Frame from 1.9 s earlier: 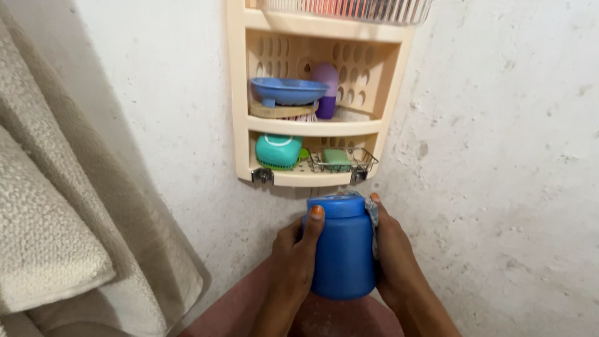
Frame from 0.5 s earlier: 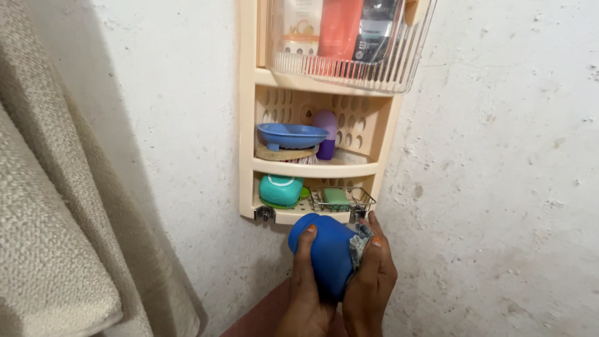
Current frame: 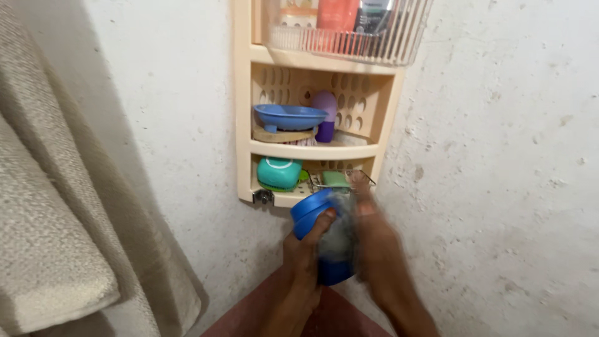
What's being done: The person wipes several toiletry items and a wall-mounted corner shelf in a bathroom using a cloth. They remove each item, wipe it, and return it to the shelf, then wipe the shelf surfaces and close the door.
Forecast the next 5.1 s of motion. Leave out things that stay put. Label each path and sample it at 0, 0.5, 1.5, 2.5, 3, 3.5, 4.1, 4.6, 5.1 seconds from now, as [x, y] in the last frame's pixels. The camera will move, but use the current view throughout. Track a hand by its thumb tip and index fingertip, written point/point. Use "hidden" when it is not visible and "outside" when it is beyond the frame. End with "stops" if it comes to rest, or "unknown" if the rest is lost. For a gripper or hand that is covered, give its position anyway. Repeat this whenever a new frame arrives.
blue plastic jar: [321, 234] [338, 250] [427, 85] [365, 92] [362, 96] [359, 96] [358, 95] [359, 98] [358, 101]
grey patterned cloth: [339, 229] [366, 232] [467, 90] [392, 83] [388, 93] [386, 103] [390, 96] [388, 90] [381, 83]
clear ribbed cabinet door: [344, 17] [344, 17] [344, 17] outside outside outside outside stops
left hand: [328, 214]/[329, 214] [344, 230]/[337, 224] [326, 56]/[273, 22] [343, 51]/outside [326, 28]/outside [332, 41]/outside [310, 66]/outside [289, 30]/outside [294, 31]/outside
right hand: [372, 199]/[364, 179] [369, 197]/[345, 187] [438, 54]/[465, 54] [356, 76]/[396, 71] [350, 91]/[392, 74] [349, 91]/[392, 83] [352, 83]/[393, 87] [352, 83]/[382, 76] [346, 81]/[378, 73]

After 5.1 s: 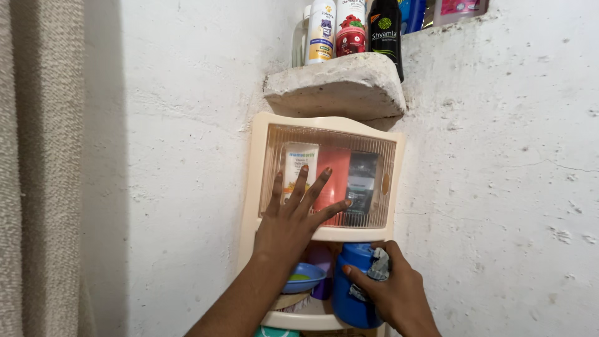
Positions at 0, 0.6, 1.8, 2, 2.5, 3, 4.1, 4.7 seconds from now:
blue plastic jar: [358, 285] [363, 280] [315, 263] [277, 269] [253, 274] [258, 277] hidden hidden
grey patterned cloth: [376, 269] [387, 264] [368, 263] [358, 293] [348, 316] [342, 316] outside outside
two-tone purple container: [321, 271] [321, 271] [321, 271] [321, 271] [316, 272] [314, 269] outside hidden
left hand: [297, 223]/[347, 199] [301, 221]/[349, 195] [348, 278]/[307, 215] [307, 289]/[271, 216] [284, 287]/[247, 220] [288, 291]/[248, 223] unknown
right hand: [345, 268]/[372, 256] [352, 269]/[378, 249] [355, 226]/[347, 223] [360, 259]/[366, 259] [323, 270]/[334, 260] [326, 272]/[334, 261] outside outside

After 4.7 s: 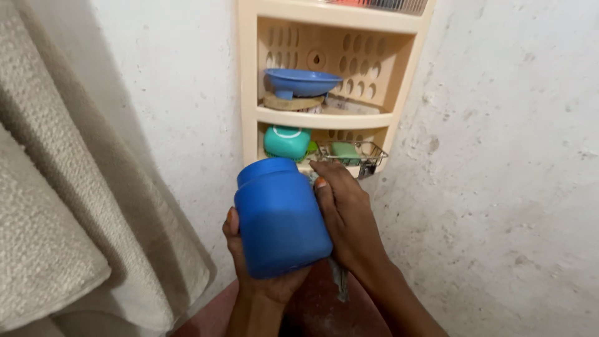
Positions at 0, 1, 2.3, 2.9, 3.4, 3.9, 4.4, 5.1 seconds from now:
blue plastic jar: hidden hidden hidden hidden [277, 39] outside outside [219, 1]
grey patterned cloth: [338, 273] [345, 265] [367, 213] [383, 193] [464, 97] [404, 68] [373, 54] [364, 52]
two-tone purple container: hidden [339, 210] [350, 210] [362, 165] [448, 27] [381, 26] [351, 56] [343, 55]
right hand: [327, 182]/[316, 164] [346, 218]/[357, 187] [353, 196]/[347, 214] [355, 156]/[355, 150] [437, 40]/[456, 47] [376, 45]/[404, 35] [352, 58]/[374, 33] [347, 59]/[362, 38]

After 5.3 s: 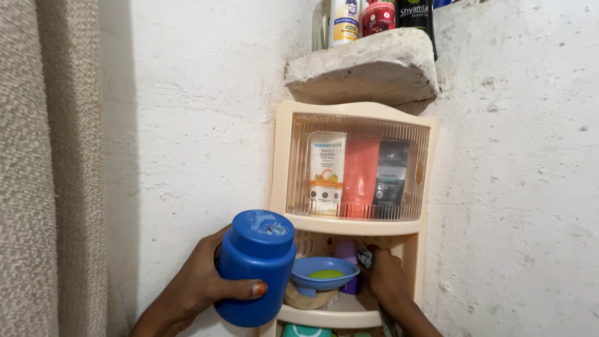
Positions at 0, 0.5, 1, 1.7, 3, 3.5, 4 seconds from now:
blue plastic jar: [255, 268] [256, 269] [371, 289] [415, 267] [374, 275] [370, 267] [367, 274]
grey patterned cloth: [365, 257] [367, 260] [434, 283] [458, 294] [407, 279] [424, 324] [409, 290]
blue oval soap dish: [323, 272] [323, 272] [323, 272] [324, 272] [319, 268] [314, 263] [310, 273]
left hand: [266, 285]/[267, 235] [267, 282]/[265, 235] [391, 311]/[366, 247] [320, 260]/[314, 253] [311, 290]/[302, 272] [313, 289]/[301, 271] [314, 302]/[298, 278]
right hand: [358, 265]/[366, 250] [363, 269]/[371, 251] [405, 315]/[402, 246] [406, 290]/[446, 252] [376, 281]/[392, 247] [368, 271]/[381, 230] [396, 251]/[406, 257]

